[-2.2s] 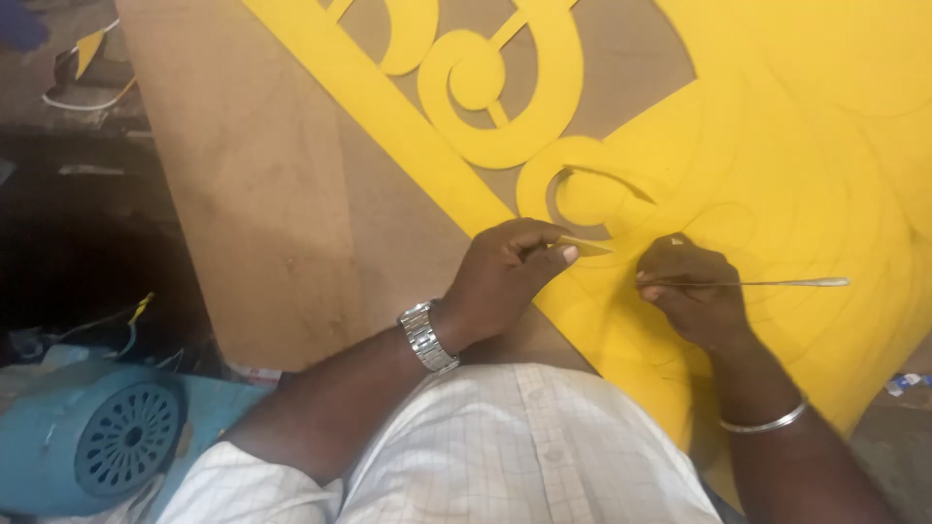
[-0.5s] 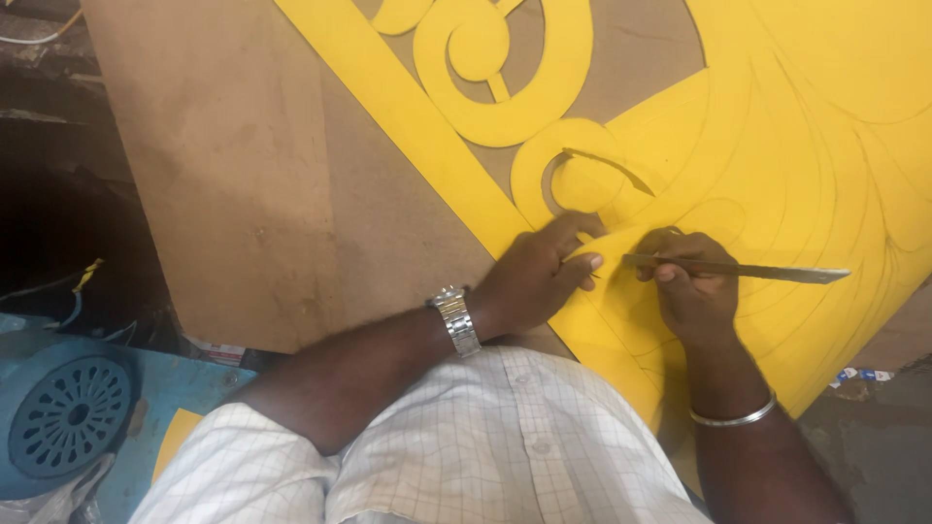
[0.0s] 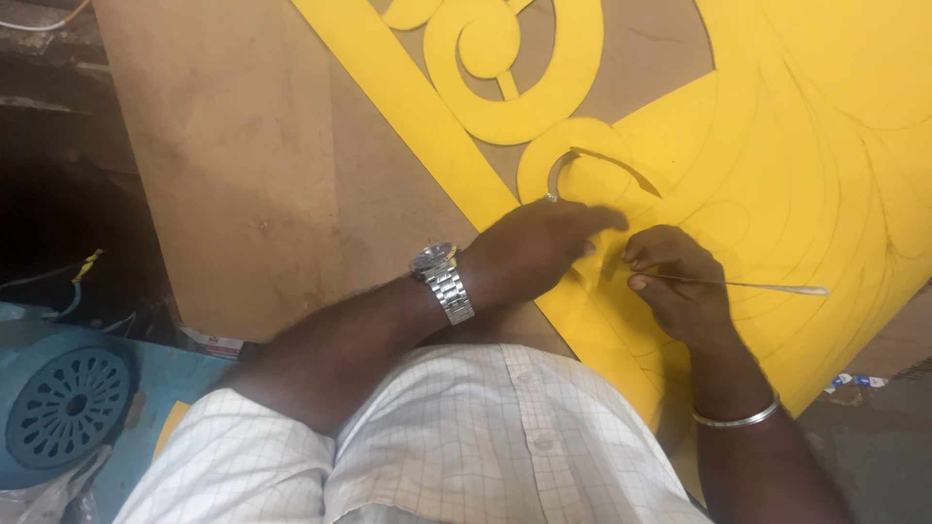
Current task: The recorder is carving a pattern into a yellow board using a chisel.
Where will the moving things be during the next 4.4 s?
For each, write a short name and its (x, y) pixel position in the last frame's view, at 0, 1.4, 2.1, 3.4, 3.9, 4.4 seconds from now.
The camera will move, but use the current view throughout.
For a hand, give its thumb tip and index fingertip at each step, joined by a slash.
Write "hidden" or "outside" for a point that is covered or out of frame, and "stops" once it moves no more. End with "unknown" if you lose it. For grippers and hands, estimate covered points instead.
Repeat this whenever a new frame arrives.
flat steel chisel blade: (728, 282) (711, 269) (703, 264) (701, 253) (701, 251) (697, 262)
small yellow offcut strip: (606, 245) (629, 259) (626, 257) (620, 246) (626, 257) (627, 268)
left hand: (584, 247)/(612, 228) (621, 271)/(619, 264) (605, 272)/(621, 253) (609, 266)/(613, 251) (618, 269)/(615, 264) (633, 258)/(622, 278)
right hand: (631, 280)/(641, 270) (625, 268)/(630, 259) (627, 271)/(629, 256) (644, 262)/(644, 268) (648, 261)/(646, 250) (646, 268)/(639, 259)

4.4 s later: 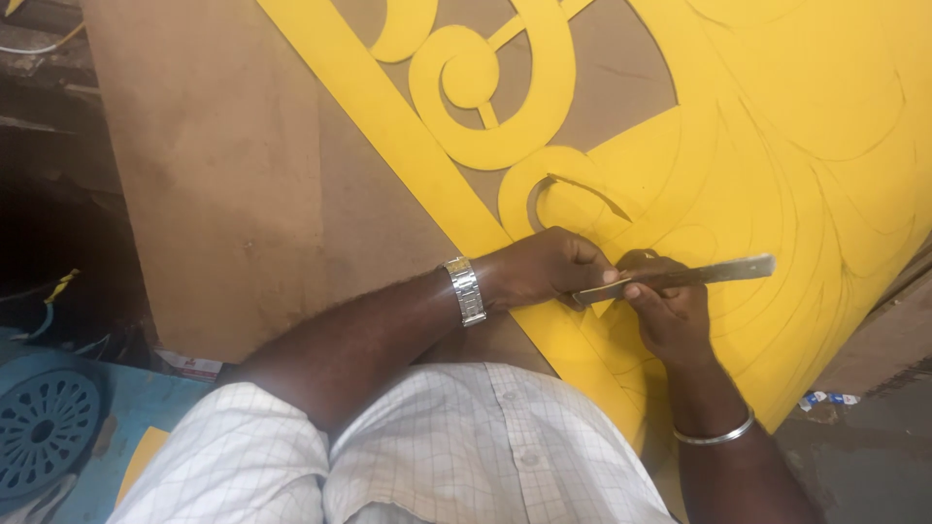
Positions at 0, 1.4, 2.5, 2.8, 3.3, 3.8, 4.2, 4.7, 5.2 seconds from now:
flat steel chisel blade: (676, 279) (672, 270) (668, 209) (682, 232) (673, 237) (678, 230) (673, 229) (697, 269) (696, 276)
small yellow offcut strip: (612, 285) (604, 289) (623, 281) (624, 264) (617, 269) (613, 266) (611, 262) (625, 275) (623, 276)
left hand: (617, 274)/(607, 294) (599, 290)/(584, 295) (608, 257)/(608, 274) (609, 269)/(605, 281) (602, 275)/(601, 290) (601, 280)/(606, 284) (599, 276)/(602, 285) (599, 283)/(605, 283) (602, 288)/(591, 293)
right hand: (629, 286)/(622, 277) (623, 286)/(614, 281) (632, 284)/(625, 259) (620, 294)/(630, 263) (610, 287)/(619, 261) (627, 281)/(621, 267) (617, 277)/(614, 266) (617, 287)/(621, 267) (612, 289)/(615, 266)

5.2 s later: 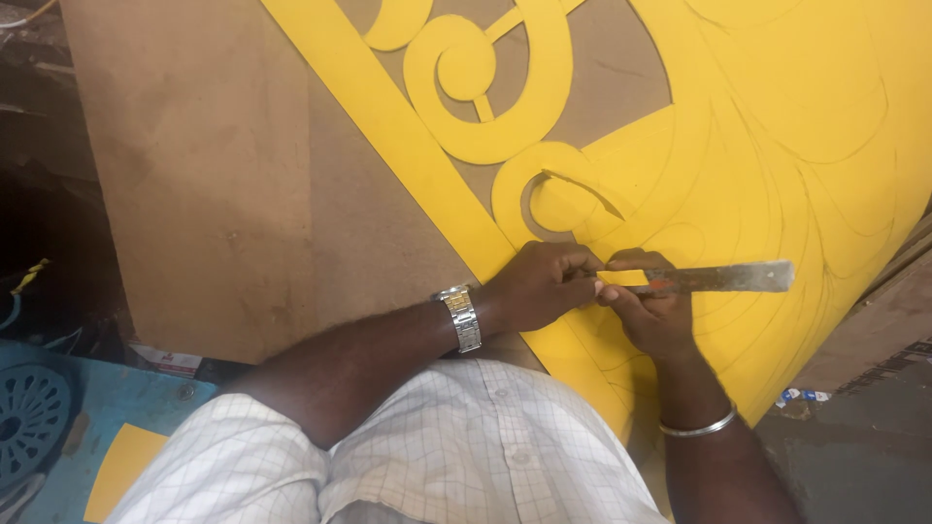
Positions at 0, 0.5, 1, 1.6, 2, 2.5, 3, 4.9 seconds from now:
flat steel chisel blade: (695, 279) (695, 289) (704, 291) (691, 323) (677, 294) (680, 283) (756, 267) hidden
small yellow offcut strip: (623, 278) (624, 280) (636, 284) (637, 287) (632, 255) (630, 246) (667, 252) hidden
left hand: (603, 289)/(591, 294) (598, 281)/(595, 291) (549, 198)/(553, 163) (546, 246)/(531, 167) (548, 231)/(523, 141) (549, 218)/(520, 124) (541, 248)/(534, 161) (537, 186)/(521, 162)
right hand: (610, 290)/(614, 267) (603, 288)/(604, 274) (617, 287)/(624, 270) (619, 276)/(630, 264) (615, 253)/(623, 238) (615, 245)/(625, 229) (644, 246)/(655, 235) unknown

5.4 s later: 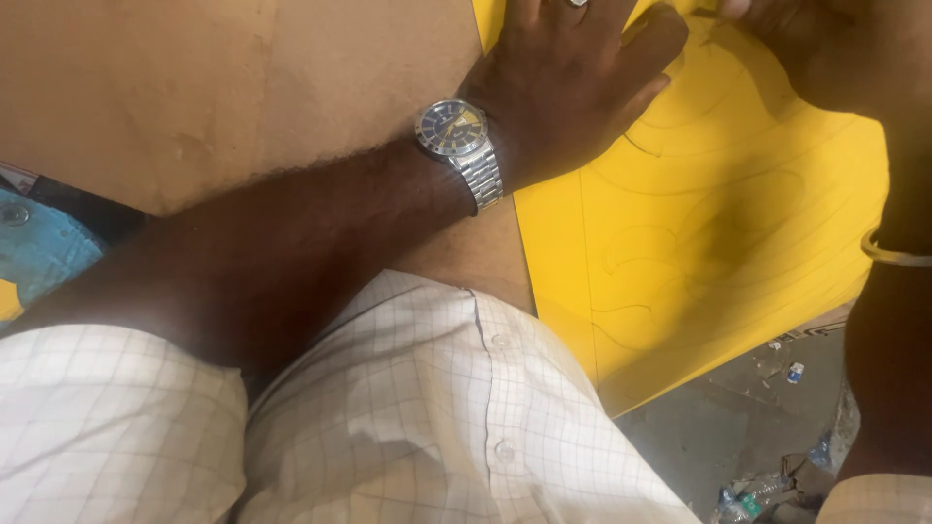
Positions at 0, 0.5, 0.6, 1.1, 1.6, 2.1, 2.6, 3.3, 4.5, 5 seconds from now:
flat steel chisel blade: hidden (718, 7) (710, 13) outside outside outside outside outside outside outside
small yellow offcut strip: hidden hidden hidden outside outside outside (738, 6) (747, 18) outside (733, 8)
left hand: (656, 72)/(655, 22) (647, 69)/(641, 38) (656, 68)/(643, 46) (649, 82)/(629, 53) (646, 85)/(631, 50) (650, 93)/(629, 53) (649, 94)/(635, 49) (643, 97)/(626, 59) (646, 102)/(632, 60) (645, 104)/(630, 69)

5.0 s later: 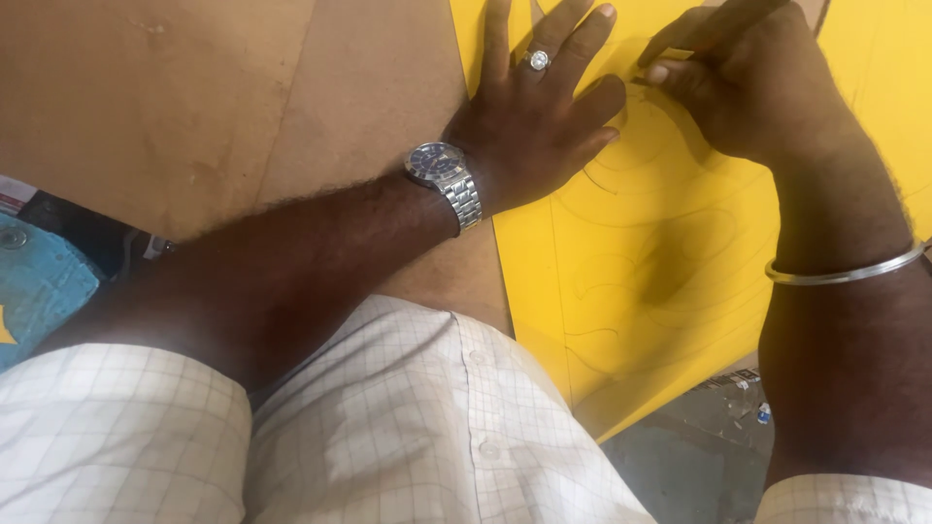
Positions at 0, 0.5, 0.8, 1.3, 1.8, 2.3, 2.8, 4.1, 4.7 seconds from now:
flat steel chisel blade: (728, 22) (676, 23) (677, 21) (684, 16) (666, 24) (672, 16) (690, 11) (764, 21) (774, 20)
small yellow offcut strip: (674, 55) (663, 40) (665, 43) (660, 48) (650, 49) (650, 51) (663, 52) (681, 67) (680, 70)
left hand: (604, 135)/(589, 104) (605, 134)/(601, 95) (603, 140)/(605, 90) (606, 144)/(603, 91) (604, 138)/(605, 89) (604, 142)/(604, 93) (610, 143)/(605, 87) (602, 132)/(602, 107) (602, 128)/(600, 109)
right hand: (652, 73)/(658, 61) (650, 61)/(654, 41) (653, 62)/(653, 43) (643, 69)/(649, 51) (642, 73)/(645, 56) (642, 73)/(649, 60) (654, 77)/(672, 75) (657, 82)/(662, 84) (657, 85)/(661, 84)

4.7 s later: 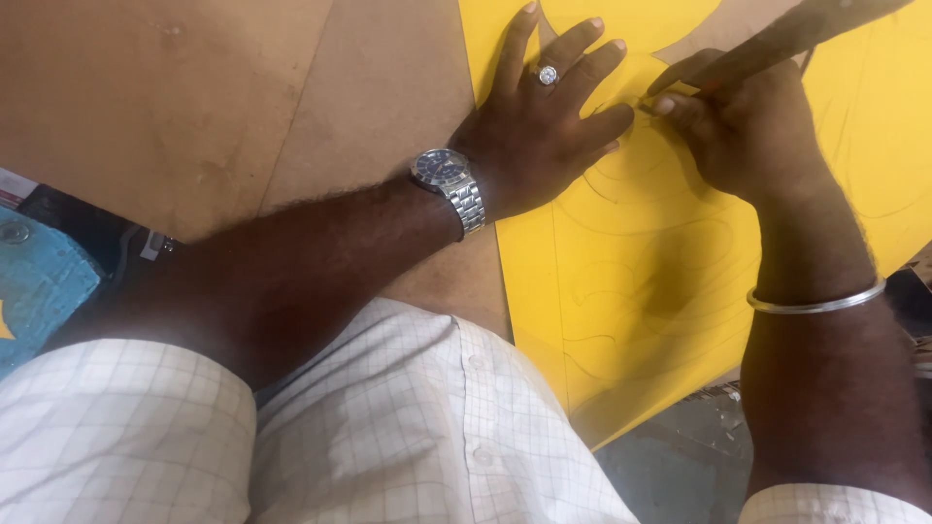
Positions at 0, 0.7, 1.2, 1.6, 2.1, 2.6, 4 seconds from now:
flat steel chisel blade: (772, 44) (753, 50) (686, 53) (696, 57) (703, 56) (713, 51) (749, 50)
small yellow offcut strip: (681, 87) (673, 92) (662, 80) (671, 84) (673, 88) stops
left hand: (606, 140)/(604, 122) (605, 142)/(604, 123) (605, 146)/(606, 123) (608, 146)/(620, 115) (605, 148)/(617, 115) (609, 149)/(613, 113) (602, 153)/(610, 100)
right hand: (660, 101)/(663, 101) (651, 100)/(662, 94) (655, 98)/(670, 79) (657, 100)/(667, 85) (660, 104)/(673, 91) (664, 107)/(674, 96) (651, 105)/(655, 107)

